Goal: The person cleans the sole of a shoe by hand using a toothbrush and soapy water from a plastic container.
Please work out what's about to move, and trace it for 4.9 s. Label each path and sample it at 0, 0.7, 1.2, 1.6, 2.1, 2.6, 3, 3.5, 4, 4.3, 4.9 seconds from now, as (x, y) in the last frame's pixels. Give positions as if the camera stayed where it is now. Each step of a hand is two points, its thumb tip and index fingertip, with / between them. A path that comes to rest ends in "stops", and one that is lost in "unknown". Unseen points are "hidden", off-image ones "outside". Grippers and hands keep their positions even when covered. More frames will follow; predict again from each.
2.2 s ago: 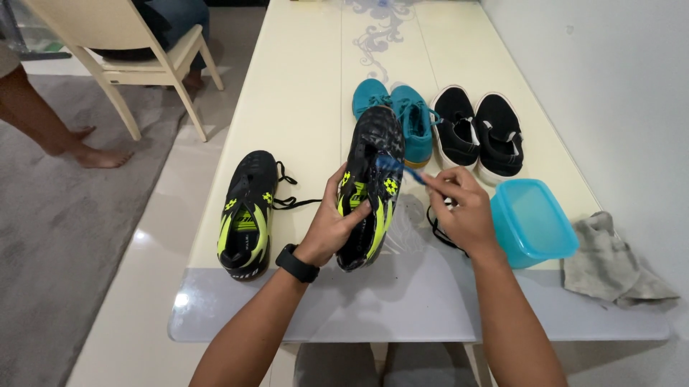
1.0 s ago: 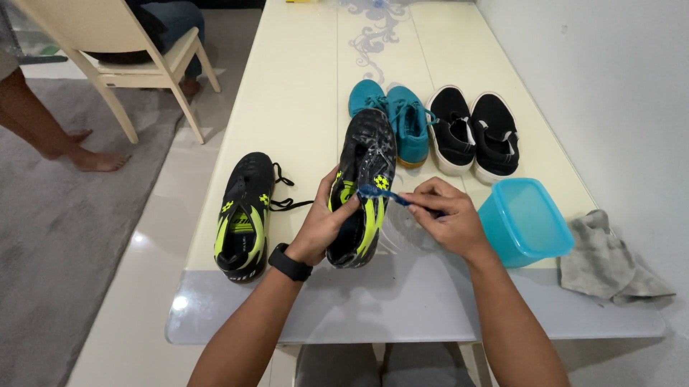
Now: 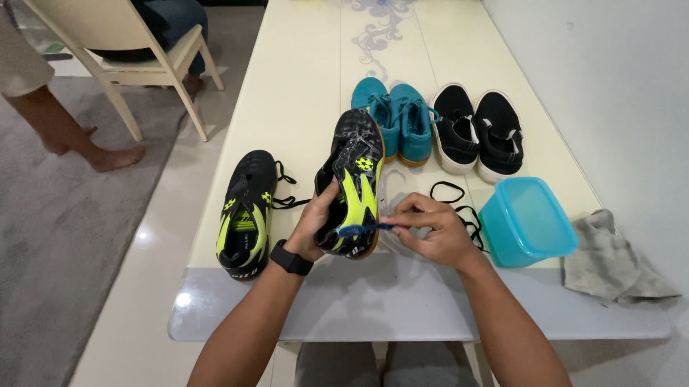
black and neon yellow sports shoe: (352, 185) (346, 183) (342, 181) (347, 183) (348, 187) (347, 188) (346, 185) (347, 185) (340, 178) (346, 176) (359, 181)
blue toothbrush: (377, 227) (387, 210) (389, 207) (408, 172) (409, 174) (412, 176) (404, 182) (386, 218) (379, 224) (380, 216) (399, 203)
left hand: (349, 176)/(342, 166) (332, 172)/(353, 176) (331, 171)/(350, 174) (342, 198)/(359, 183) (335, 184)/(351, 184) (342, 184)/(357, 183) (342, 180)/(356, 182) (336, 178)/(350, 179) (329, 172)/(347, 175) (335, 177)/(346, 169) (345, 191)/(341, 163)
right hand: (392, 225)/(382, 219) (397, 211)/(389, 205) (400, 212)/(390, 202) (419, 183)/(415, 170) (417, 185)/(416, 172) (421, 182)/(418, 169) (416, 188)/(411, 175) (400, 216)/(392, 209) (392, 222)/(385, 214) (395, 217)/(385, 209) (410, 205)/(403, 192)

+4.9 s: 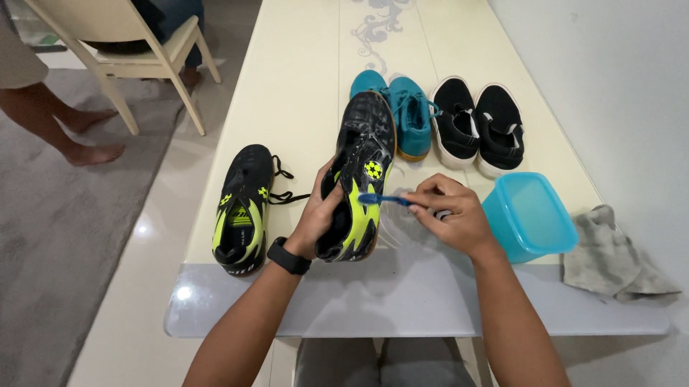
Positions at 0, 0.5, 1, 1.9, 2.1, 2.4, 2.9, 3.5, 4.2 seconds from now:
black and neon yellow sports shoe: (358, 177) (365, 182) (370, 186) (367, 184) (364, 184) (364, 184) (360, 182) (366, 185) (355, 182)
blue toothbrush: (398, 200) (410, 177) (422, 166) (405, 186) (401, 188) (398, 193) (406, 179) (423, 162) (418, 170)
left hand: (344, 188)/(340, 159) (354, 188)/(341, 157) (367, 196)/(345, 156) (357, 191)/(342, 158) (355, 187)/(341, 159) (354, 189)/(344, 161) (352, 188)/(344, 162) (357, 192)/(344, 158) (346, 183)/(342, 160)
right hand: (410, 202)/(402, 188) (426, 186)/(419, 171) (437, 176)/(431, 163) (416, 194)/(410, 181) (411, 194)/(403, 184) (407, 200)/(399, 190) (416, 189)/(412, 176) (438, 171)/(432, 158) (428, 181)/(426, 167)

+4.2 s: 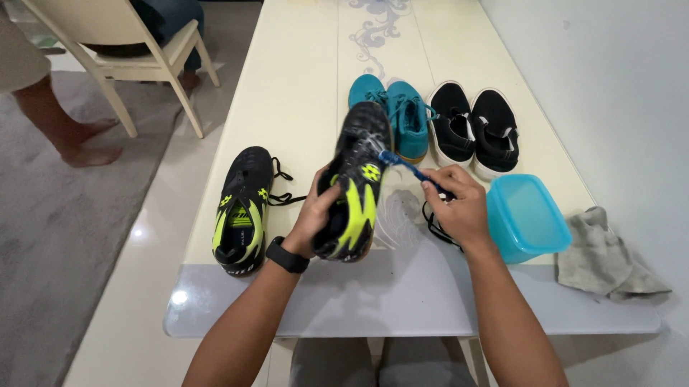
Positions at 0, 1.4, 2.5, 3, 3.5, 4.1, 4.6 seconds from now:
blue toothbrush: (415, 172) (402, 189) (400, 188) (412, 172) (400, 183) (407, 179) (407, 176)
left hand: (344, 184)/(340, 162) (343, 229)/(358, 182) (351, 193)/(337, 162) (347, 190)/(333, 157) (349, 193)/(331, 157) (355, 197)/(335, 158) (361, 201)/(336, 158)
right hand: (425, 182)/(422, 169) (411, 194)/(406, 184) (411, 193)/(402, 184) (425, 185)/(419, 172) (410, 194)/(406, 180) (419, 189)/(414, 176) (417, 188)/(414, 174)

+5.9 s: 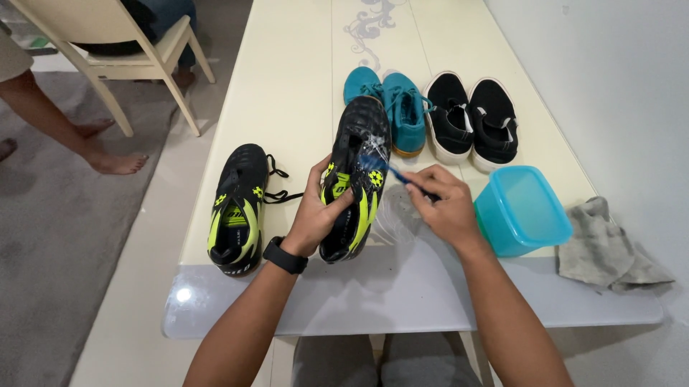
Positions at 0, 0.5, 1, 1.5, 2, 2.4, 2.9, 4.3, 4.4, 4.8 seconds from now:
black and neon yellow sports shoe: (355, 180) (354, 179) (352, 179) (348, 176) (346, 175) (342, 174) (362, 182) (373, 197) stops
blue toothbrush: (397, 175) (392, 185) (388, 191) (393, 177) (388, 185) (384, 195) (422, 152) (425, 155) (423, 157) (435, 144)
left hand: (351, 191)/(330, 156) (349, 189)/(329, 156) (348, 183)/(330, 157) (344, 182)/(327, 157) (341, 182)/(329, 158) (333, 177)/(327, 156) (355, 196)/(340, 156) (371, 211)/(355, 162) (373, 212)/(355, 162) (368, 206)/(353, 159)
right hand: (408, 184)/(402, 172) (401, 191)/(395, 179) (398, 196)/(389, 185) (407, 185)/(400, 173) (397, 192)/(393, 179) (395, 198)/(388, 187) (435, 168)/(433, 152) (439, 166)/(433, 151) (435, 170)/(430, 154) (448, 161)/(444, 145)

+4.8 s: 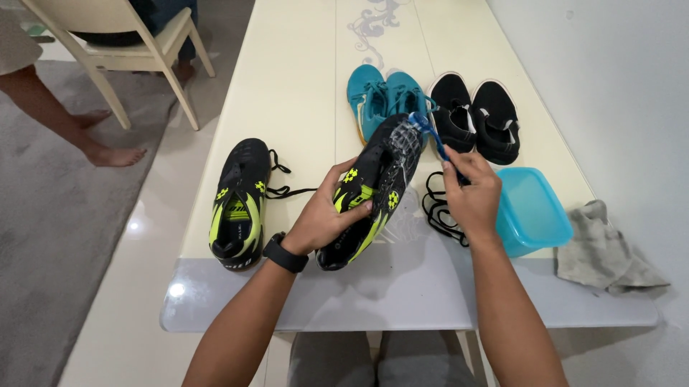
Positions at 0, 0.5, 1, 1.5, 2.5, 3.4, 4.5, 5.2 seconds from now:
black and neon yellow sports shoe: (374, 190) (366, 189) (356, 185) (348, 184) (353, 179) (372, 196) (369, 192) (363, 183)
blue toothbrush: (438, 144) (440, 145) (427, 151) (418, 161) (422, 162) (424, 158) (429, 156) (417, 162)
left hand: (370, 204)/(356, 157) (354, 192)/(354, 162) (349, 181)/(354, 160) (334, 171)/(348, 173) (342, 173)/(351, 166) (377, 202)/(360, 161) (369, 194)/(352, 158) (358, 187)/(341, 154)
right hand: (450, 161)/(447, 144) (449, 163)/(446, 148) (436, 165)/(435, 150) (431, 174)/(429, 160) (432, 173)/(429, 158) (432, 171)/(429, 159) (441, 171)/(435, 156) (433, 175)/(425, 161)

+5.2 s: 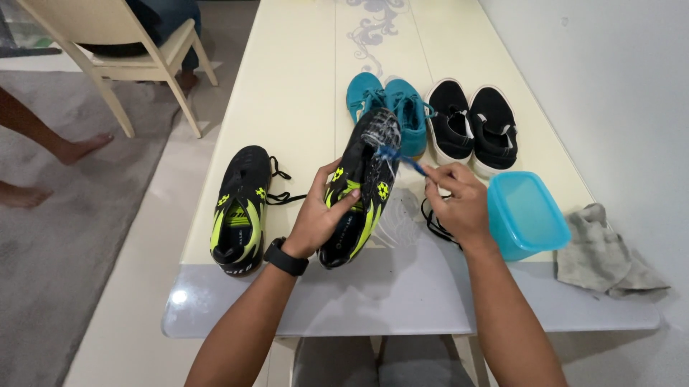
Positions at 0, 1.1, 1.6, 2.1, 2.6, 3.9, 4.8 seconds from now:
black and neon yellow sports shoe: (361, 187) (348, 177) (349, 182) (363, 189) (371, 201) (371, 203) (368, 212)
blue toothbrush: (415, 166) (404, 173) (406, 177) (421, 166) (433, 156) (434, 154) (427, 162)
left hand: (356, 191)/(339, 158) (341, 179)/(332, 158) (347, 184)/(344, 174) (355, 206)/(344, 162) (367, 208)/(354, 169) (371, 207)/(356, 171) (376, 216)/(356, 176)
right hand: (431, 178)/(422, 164) (412, 181)/(408, 168) (410, 182)/(409, 172) (427, 173)/(425, 163) (443, 167)/(440, 156) (447, 172)/(441, 154) (442, 175)/(431, 161)

